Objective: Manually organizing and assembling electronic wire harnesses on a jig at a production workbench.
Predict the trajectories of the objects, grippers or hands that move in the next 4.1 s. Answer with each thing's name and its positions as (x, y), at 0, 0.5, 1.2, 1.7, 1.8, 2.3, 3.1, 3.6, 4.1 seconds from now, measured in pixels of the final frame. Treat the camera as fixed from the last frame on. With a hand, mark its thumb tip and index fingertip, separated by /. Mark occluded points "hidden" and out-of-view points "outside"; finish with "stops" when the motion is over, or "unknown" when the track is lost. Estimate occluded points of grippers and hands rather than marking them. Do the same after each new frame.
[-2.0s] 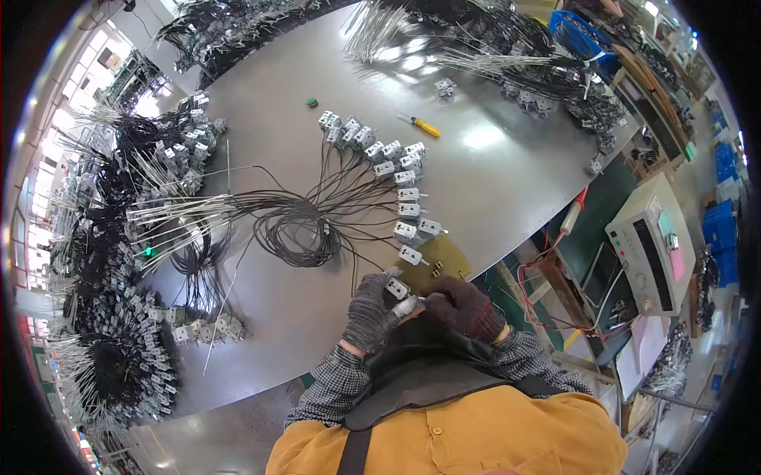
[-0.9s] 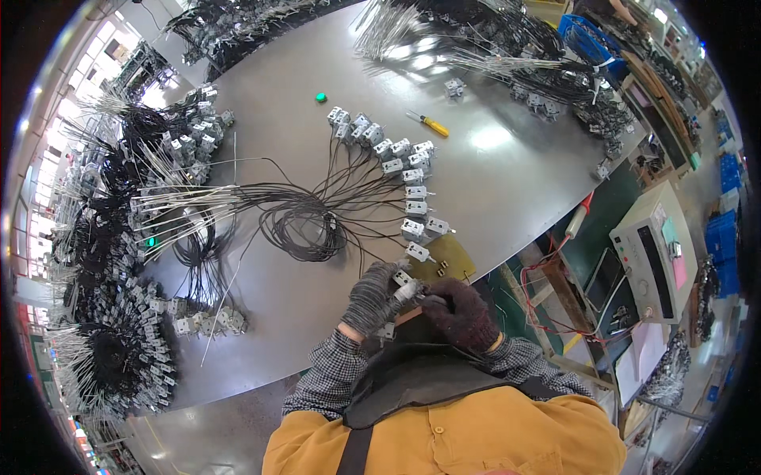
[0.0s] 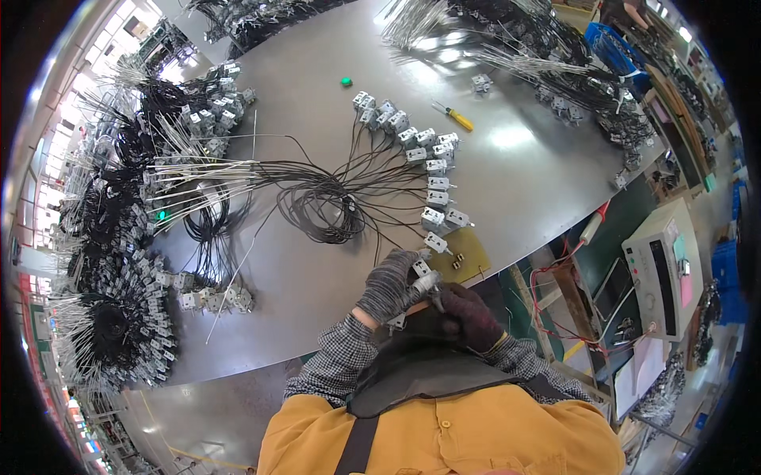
yellow test jig board: (453, 258) (453, 258) (453, 258) (442, 268) (440, 269) (446, 262) stops
small metal adjusting key: (438, 300) (443, 298) (450, 294) (448, 236) (449, 242) (448, 281) hidden hidden hidden
left hand: (433, 282)/(422, 256) (433, 278)/(421, 254) (417, 336)/(412, 296) (425, 283)/(412, 260) (422, 271)/(408, 252) (429, 266)/(418, 250) (434, 279)/(422, 255) (439, 279)/(423, 252) (444, 267)/(426, 248)
right hand: (439, 300)/(435, 298) (438, 301)/(439, 290) (454, 290)/(439, 292) (455, 239)/(444, 238) (455, 246)/(448, 241) (453, 288)/(452, 274) (439, 308)/(442, 291) (443, 301)/(444, 291) (455, 290)/(448, 292)

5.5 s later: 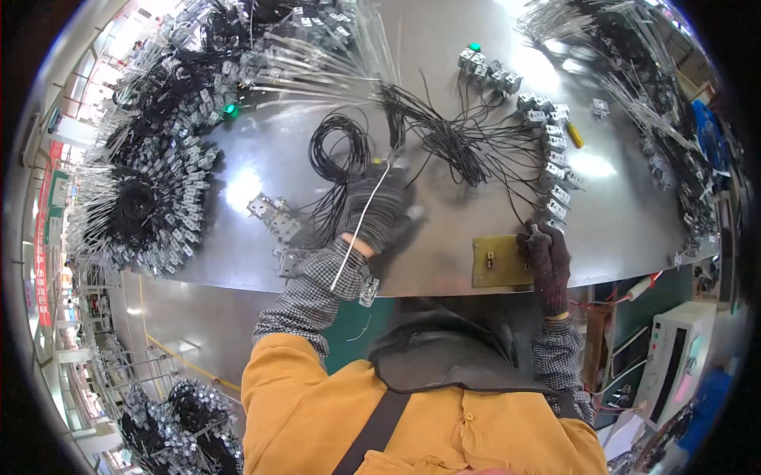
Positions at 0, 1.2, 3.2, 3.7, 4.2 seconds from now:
fanned bundle of thermostats with black leads: (461, 140) (383, 82) hidden hidden hidden
coiled bundle of thermostats with black leads: (333, 184) (333, 184) (388, 179) (418, 159) (416, 165)
yellow test jig board: (504, 260) (505, 264) hidden (499, 260) (521, 256)
single metal thermostat with long lead: hidden hidden hidden (448, 262) (512, 245)
left hand: (419, 202)/(403, 163) (202, 40)/(249, 7) (483, 282)/(491, 261) (431, 222)/(433, 208) (503, 265)/(506, 229)
right hand: (540, 235)/(533, 227) (535, 247)/(533, 237) (522, 259)/(521, 244) (516, 244)/(508, 235) (536, 244)/(531, 236)

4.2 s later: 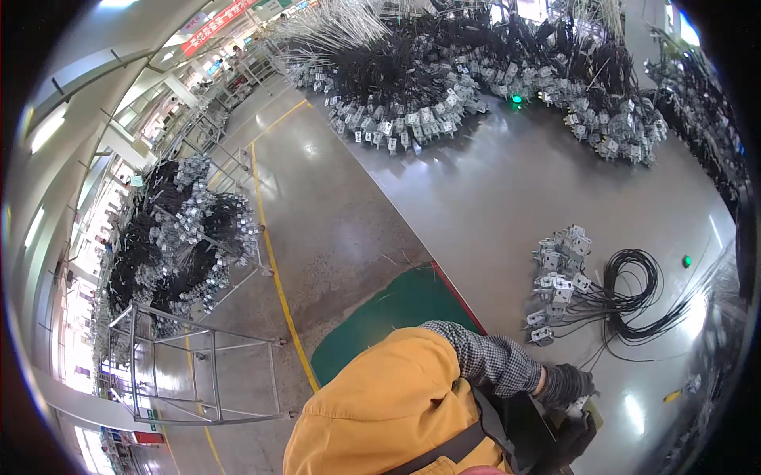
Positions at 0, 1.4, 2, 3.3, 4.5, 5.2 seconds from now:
single metal thermostat with long lead: (577, 407) (573, 412) (577, 407) (624, 407) stops
right hand: (582, 422)/(584, 413) (548, 430)/(550, 429) (551, 425)/(556, 422) (580, 422)/(582, 413) (546, 427)/(549, 424) (555, 427)/(551, 418)

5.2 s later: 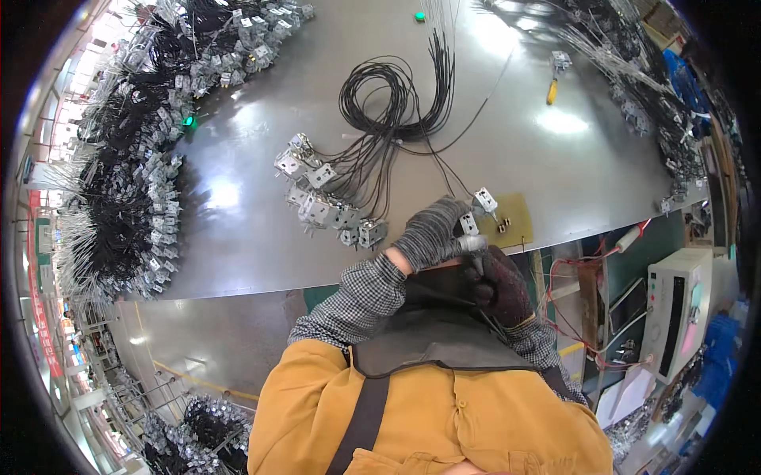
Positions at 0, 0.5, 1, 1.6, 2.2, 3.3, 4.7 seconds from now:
coiled bundle of thermostats with black leads: (376, 140) (376, 140) (376, 140) (376, 140) (376, 140) (376, 140) (389, 155)
single metal thermostat with long lead: (485, 199) (485, 199) (485, 199) (485, 199) (485, 199) (472, 253) (140, 100)
small metal adjusting key: hidden (478, 265) hidden hidden hidden (474, 185) hidden
left hand: (481, 246)/(466, 214) (480, 247)/(468, 214) (455, 258)/(455, 216) (447, 261)/(449, 221) (447, 263)/(441, 226) (483, 259)/(468, 219) (127, 92)/(131, 95)
right hand: (486, 256)/(473, 254) (485, 260)/(472, 253) (456, 275)/(463, 263) (451, 280)/(459, 267) (459, 291)/(463, 274) (489, 192)/(474, 181) (381, 124)/(376, 113)

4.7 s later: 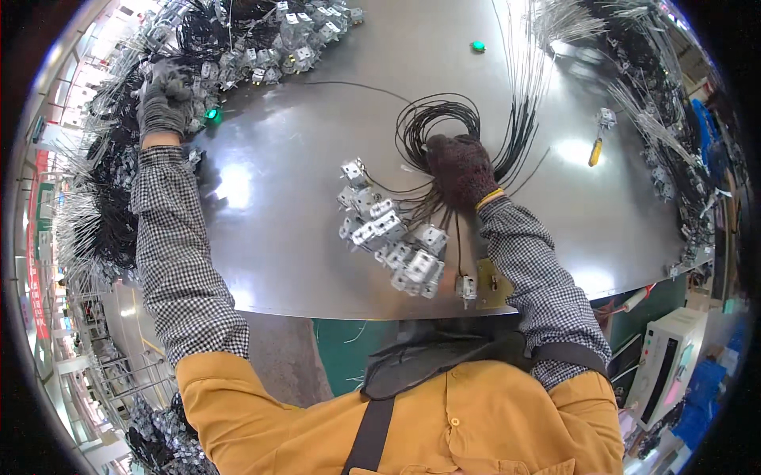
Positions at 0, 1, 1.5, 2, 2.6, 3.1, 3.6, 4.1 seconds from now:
coiled bundle of thermostats with black leads: (438, 190) (480, 179) (509, 130) (522, 151) (479, 169) (479, 169) (479, 169) (496, 172)
yellow test jig board: (497, 283) (497, 283) (497, 283) (497, 283) (497, 283) (497, 283) (519, 267) (513, 272)
single metal thermostat with long lead: (174, 81) (70, 376) outside (195, 389) (292, 304) hidden hidden hidden
small metal adjusting key: hidden hidden hidden hidden hidden hidden (556, 259) (479, 284)
left hand: (160, 68)/(164, 72) (70, 369)/(65, 374) outside (196, 376)/(197, 377) (301, 300)/(297, 295) (331, 278)/(329, 272) (374, 325)/(378, 308) (468, 183)/(468, 159)
right hand: (439, 160)/(435, 148) (470, 149)/(469, 134) (506, 127)/(516, 112) (554, 136)/(550, 126) (533, 176)/(529, 162) (558, 223)/(556, 205) (557, 271)/(559, 254) (482, 295)/(482, 280)

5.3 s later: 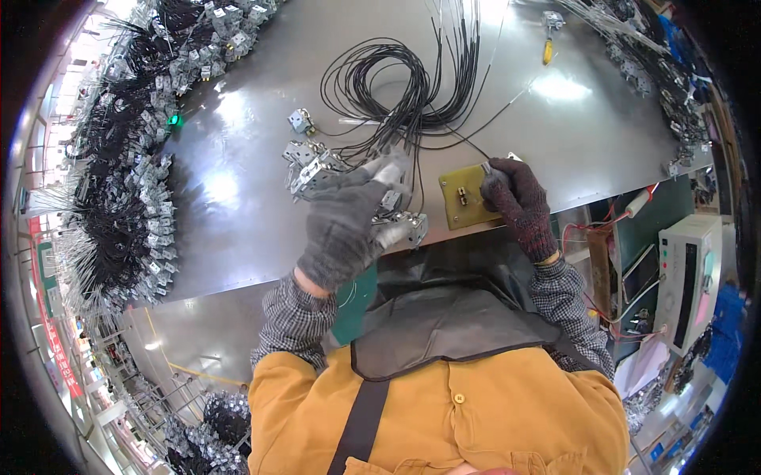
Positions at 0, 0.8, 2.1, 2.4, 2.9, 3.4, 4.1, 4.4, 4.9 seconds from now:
coiled bundle of thermostats with black leads: (390, 128) (389, 128) (397, 127) (397, 127) (397, 127) (397, 127) (390, 120) (390, 110) (392, 110)
yellow test jig board: (478, 195) (495, 187) (501, 188) (501, 188) (501, 188) (501, 188) (481, 196) (488, 192) (499, 188)
small metal adjusting key: (486, 171) hidden (477, 223) (479, 227) (488, 220) (498, 213) (494, 178) (492, 163) hidden
left hand: (406, 218)/(394, 171) (474, 210)/(469, 187) (475, 199)/(461, 173) (478, 208)/(461, 179) (487, 206)/(464, 180) (484, 194)/(468, 172) (442, 228)/(439, 194) (478, 215)/(467, 188) (467, 215)/(459, 180)
right hand: (495, 180)/(494, 165) (494, 193)/(494, 175) (483, 229)/(472, 233) (484, 232)/(472, 232) (487, 237)/(492, 222) (516, 220)/(499, 225) (506, 166)/(482, 163) (505, 166)/(496, 160) (485, 230)/(484, 215)

